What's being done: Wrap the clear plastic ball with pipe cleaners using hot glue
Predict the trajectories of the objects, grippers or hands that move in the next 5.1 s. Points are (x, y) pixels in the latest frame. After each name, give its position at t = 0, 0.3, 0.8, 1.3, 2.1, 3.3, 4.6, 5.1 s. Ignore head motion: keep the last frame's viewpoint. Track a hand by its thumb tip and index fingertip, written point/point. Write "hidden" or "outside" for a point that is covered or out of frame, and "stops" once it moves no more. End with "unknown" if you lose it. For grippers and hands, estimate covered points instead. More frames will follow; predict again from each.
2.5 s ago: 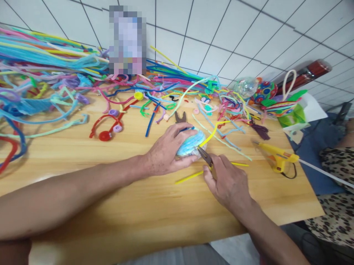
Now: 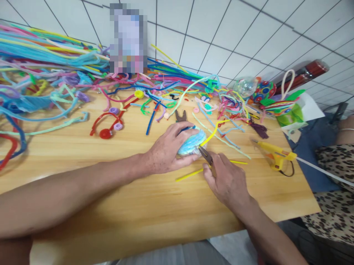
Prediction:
yellow pipe cleaner: (215, 130) (215, 130) (214, 130) (215, 130) (214, 130) (215, 130) (210, 82) (213, 99)
needle-nose pliers: (209, 158) (209, 158) (208, 158) (208, 158) (209, 157) (206, 158) (213, 151) hidden
left hand: (196, 157)/(201, 132) (196, 157)/(201, 132) (196, 157)/(201, 132) (196, 157)/(202, 133) (196, 156)/(201, 132) (195, 157)/(199, 134) (191, 146)/(192, 124) (195, 149)/(195, 128)
right hand: (207, 163)/(206, 155) (207, 163)/(205, 155) (206, 163)/(206, 155) (207, 162)/(207, 155) (207, 162)/(206, 154) (205, 164)/(204, 158) (197, 157)/(202, 123) (199, 160)/(203, 128)

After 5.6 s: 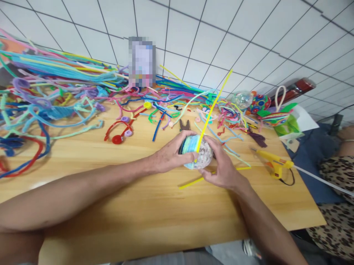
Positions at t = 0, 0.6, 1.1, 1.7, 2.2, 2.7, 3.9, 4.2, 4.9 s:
yellow pipe cleaner: (211, 111) (217, 107) (219, 109) (212, 115) (210, 113) (193, 88) (212, 92) (202, 94) (197, 122)
left hand: (198, 157)/(197, 136) (199, 160)/(199, 138) (198, 162)/(199, 139) (197, 160)/(199, 141) (196, 160)/(201, 147) (203, 153)/(197, 152) (201, 152)/(196, 150) (200, 152)/(196, 149) (198, 152)/(197, 143)

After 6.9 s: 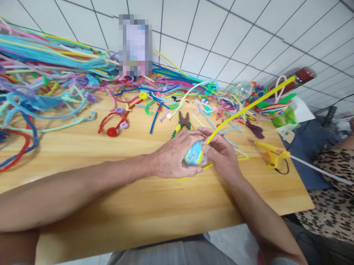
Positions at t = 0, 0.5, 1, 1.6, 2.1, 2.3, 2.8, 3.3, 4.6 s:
yellow pipe cleaner: (241, 113) (244, 123) (239, 119) (239, 126) (245, 136) (245, 135) (227, 132) (226, 131) (218, 137)
left hand: (201, 170)/(209, 142) (198, 170)/(211, 140) (205, 164)/(203, 133) (200, 172)/(207, 137) (201, 166)/(203, 139) (200, 167)/(204, 140) (200, 175)/(207, 145) (203, 165)/(203, 137) (205, 165)/(204, 138)
right hand: (201, 147)/(204, 147) (203, 147)/(206, 145) (203, 148)/(207, 146) (206, 146)/(208, 142) (209, 145)/(211, 144) (207, 145)/(210, 144) (206, 148)/(209, 143) (204, 148)/(207, 146) (206, 148)/(208, 147)

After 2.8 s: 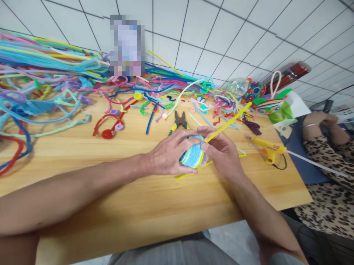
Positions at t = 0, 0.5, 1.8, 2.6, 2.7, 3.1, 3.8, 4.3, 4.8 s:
clear plastic ball wrapped in blue pipe cleaners: (194, 153) (193, 148) (193, 149) (192, 146) (192, 146) (193, 147) stops
yellow pipe cleaner: (221, 130) (220, 129) (213, 135) (207, 137) (208, 138) (210, 140) (206, 142) (202, 145) (200, 149)
left hand: (196, 173)/(202, 143) (199, 164)/(199, 135) (201, 164)/(199, 137) (201, 162)/(194, 134) (201, 162)/(194, 133) (198, 164)/(199, 131) (198, 166)/(197, 127) (197, 162)/(197, 129) (195, 165)/(199, 132)
right hand: (200, 146)/(204, 141) (199, 147)/(203, 144) (201, 146)/(203, 145) (196, 150)/(202, 147) (199, 148)/(203, 147) (202, 146)/(205, 146) (197, 148)/(201, 148) (199, 147)/(205, 136) (198, 146)/(202, 128)

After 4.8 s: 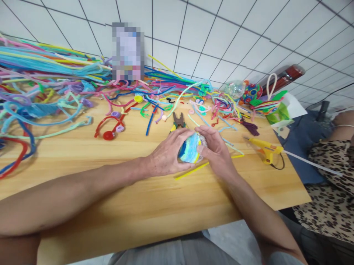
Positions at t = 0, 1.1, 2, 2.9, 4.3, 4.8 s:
clear plastic ball wrapped in blue pipe cleaners: (192, 149) (191, 148) (190, 146) (191, 147) (189, 142) (185, 129)
yellow pipe cleaner: (198, 149) (197, 155) (196, 147) (195, 146) (193, 140) (184, 135)
left hand: (194, 165)/(197, 133) (196, 162)/(196, 132) (196, 160)/(195, 132) (195, 157)/(196, 137) (195, 154)/(193, 133) (178, 110)/(192, 119)
right hand: (196, 147)/(201, 129) (196, 148)/(199, 149) (196, 147)/(199, 137) (195, 146)/(198, 136) (194, 145)/(198, 138) (212, 140)/(206, 128)

